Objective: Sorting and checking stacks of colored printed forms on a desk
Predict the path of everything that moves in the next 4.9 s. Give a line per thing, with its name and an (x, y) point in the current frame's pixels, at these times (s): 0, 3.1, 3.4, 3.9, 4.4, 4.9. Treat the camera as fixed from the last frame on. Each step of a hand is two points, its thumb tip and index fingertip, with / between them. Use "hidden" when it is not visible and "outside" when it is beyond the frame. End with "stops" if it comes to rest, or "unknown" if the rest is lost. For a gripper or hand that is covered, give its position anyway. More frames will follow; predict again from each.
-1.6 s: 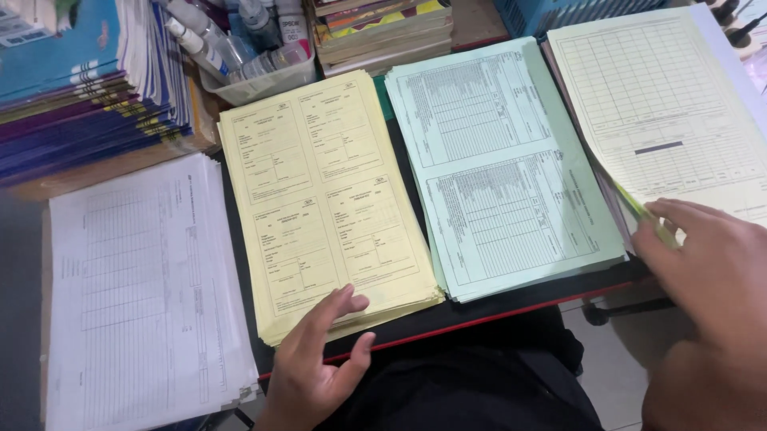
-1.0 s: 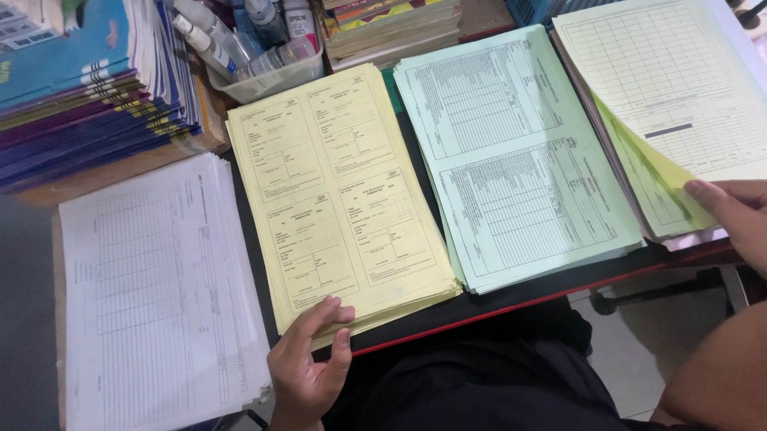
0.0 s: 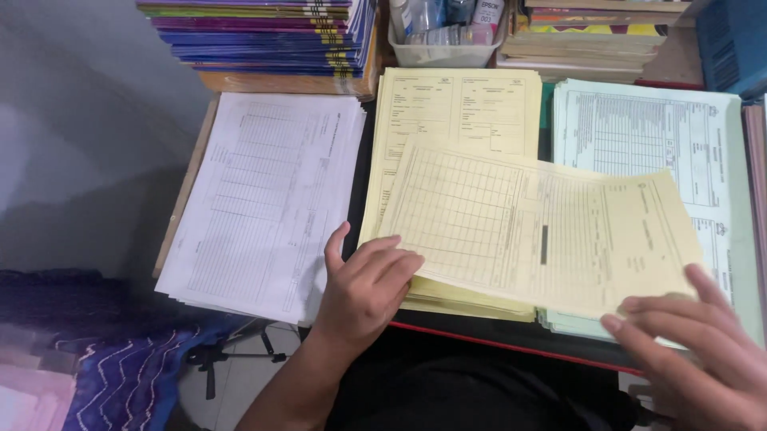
yellow form with black bar: (533, 230) (476, 219) (478, 214) (455, 190) stops
left hand: (410, 267)/(419, 265) (383, 54)/(356, 34) (436, 357)/(462, 312) (415, 292)/(440, 274) (440, 305)/(434, 282) (441, 305)/(435, 285)
right hand: (624, 419)/(610, 318) (572, 300)/(560, 291) (542, 312)/(549, 283) (567, 302)/(560, 275) (766, 306)/outside outside

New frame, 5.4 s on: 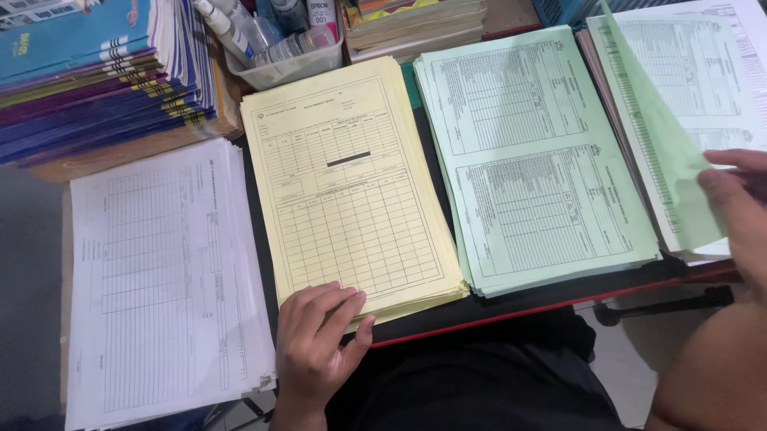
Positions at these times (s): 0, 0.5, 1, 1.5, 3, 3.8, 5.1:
green printed form: (669, 129) (578, 159) (528, 152) (534, 165) (541, 155) (536, 151) (525, 151)
white checklist form: (737, 72) (737, 72) (737, 72) (737, 72) (737, 72) (737, 72) (708, 118)
left hand: (371, 315)/(362, 300) (370, 312)/(361, 299) (375, 313)/(362, 300) (379, 315)/(365, 301) (492, 295)/(471, 268) (520, 293)/(451, 223) (503, 289)/(491, 271)
right hand: (697, 174)/(706, 158) (504, 223)/(511, 192) (486, 288)/(474, 214) (553, 292)/(532, 266) (552, 277)/(555, 274) (521, 267)/(537, 253) (664, 198)/(673, 183)

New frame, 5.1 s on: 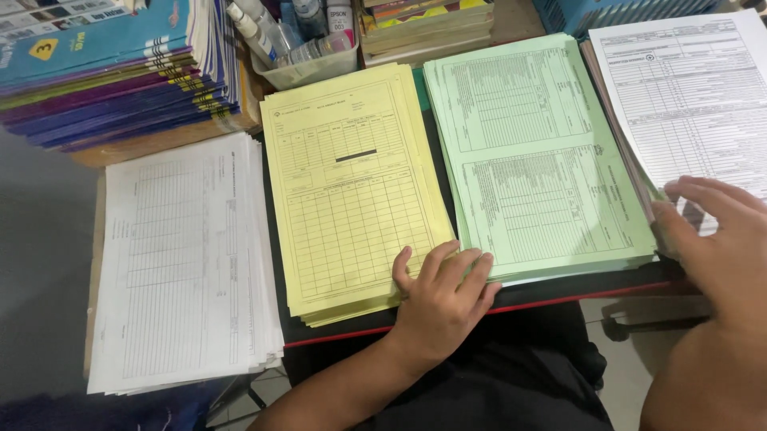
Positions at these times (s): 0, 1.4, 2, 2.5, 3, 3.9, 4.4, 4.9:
white checklist form: (693, 120) (682, 123) (680, 116) (662, 114) (657, 109) (394, 258) (326, 297) (177, 306)
yellow form with round emblem: hidden (671, 200) (672, 201) (679, 223) (642, 191) (444, 149) stops
left hand: (498, 282)/(487, 263) (498, 301)/(481, 272) (494, 301)/(483, 274) (495, 303)/(481, 276) (492, 310)/(479, 287) (290, 290)/(225, 240) (231, 372)/(222, 371) (147, 368)/(152, 374)
right hand: (662, 202)/(672, 188) (704, 197)/(703, 186) (706, 197)/(720, 176) (679, 210)/(686, 183) (691, 199)/(690, 179) (513, 325)/(519, 337) (485, 259)/(492, 255) (504, 251)/(499, 242)

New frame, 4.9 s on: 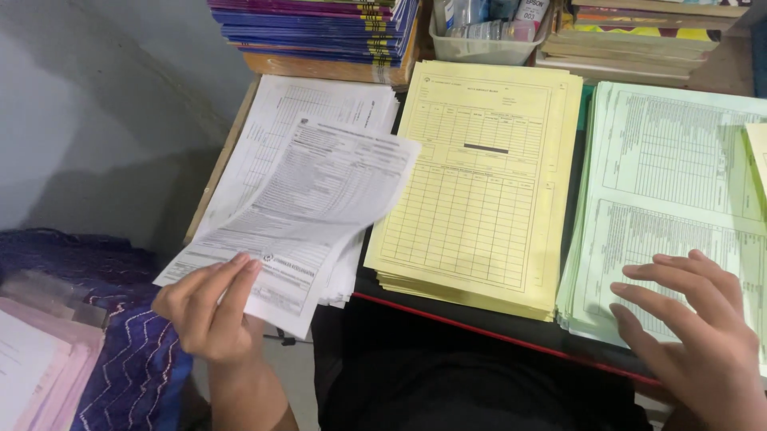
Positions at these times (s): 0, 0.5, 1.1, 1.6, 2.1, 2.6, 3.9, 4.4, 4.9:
white checklist form: (300, 215) (304, 188) (298, 181) (304, 175) stops
yellow form with round emblem: (759, 156) (759, 156) (759, 156) outside outside (633, 212) (491, 179) stops
left hand: (259, 257)/(262, 264) (275, 251)/(268, 241) (269, 248)/(274, 228) (299, 289)/(302, 239) (328, 287)/(308, 241) (425, 277)/(414, 236) (453, 300)/(464, 257) (450, 256)/(399, 191) (457, 286)/(410, 197)
right hand: (620, 303)/(622, 291) (618, 309)/(620, 288) (637, 312)/(636, 284) outside outside (616, 291)/(610, 294) (502, 323)/(504, 285) (510, 312)/(508, 282) (513, 311)/(513, 275)

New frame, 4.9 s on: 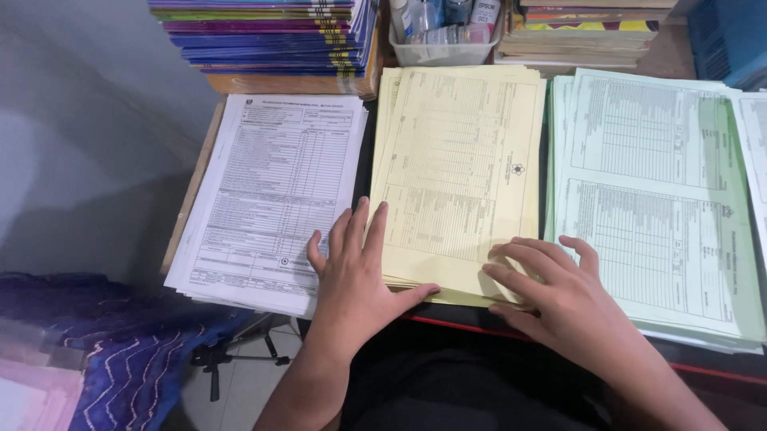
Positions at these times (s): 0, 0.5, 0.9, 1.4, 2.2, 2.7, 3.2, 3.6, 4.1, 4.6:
green printed form: (753, 156) (753, 156) outside (721, 193) (702, 178) (662, 176) (657, 184) (651, 197) stops
left hand: (439, 289)/(384, 207) (436, 286)/(421, 255) (437, 283)/(422, 259) (441, 287)/(426, 256) (441, 285)/(426, 253) (446, 286)/(429, 258) (448, 293)/(428, 256) (446, 291)/(427, 257) (446, 291)/(427, 256) (551, 343)/(528, 286)
right hand: (495, 308)/(491, 273) (745, 246)/outside outside (673, 229)/(665, 223) (603, 236)/(621, 177) (558, 303)/(547, 250) (535, 269)/(543, 230) (541, 285)/(542, 247) (549, 277)/(543, 219) (685, 96)/(682, 71)

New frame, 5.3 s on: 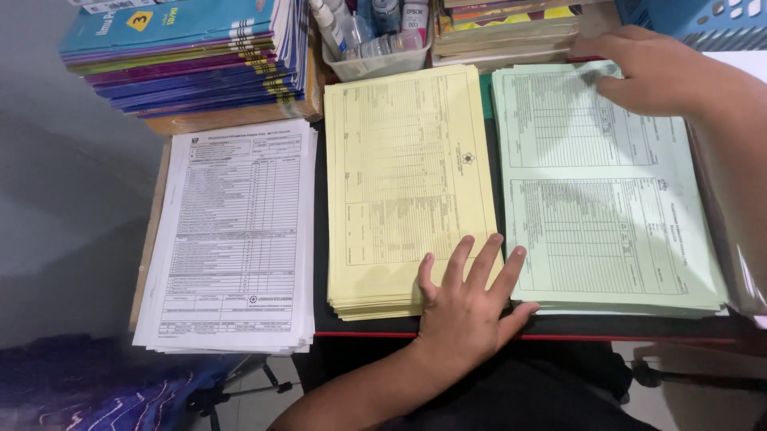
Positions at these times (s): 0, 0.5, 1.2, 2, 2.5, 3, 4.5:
white sheet with sparse text: (745, 66) (745, 66) (745, 66) (762, 150) hidden hidden outside
left hand: (539, 306)/(518, 250) (446, 305)/(434, 267) (426, 297)/(413, 277) stops

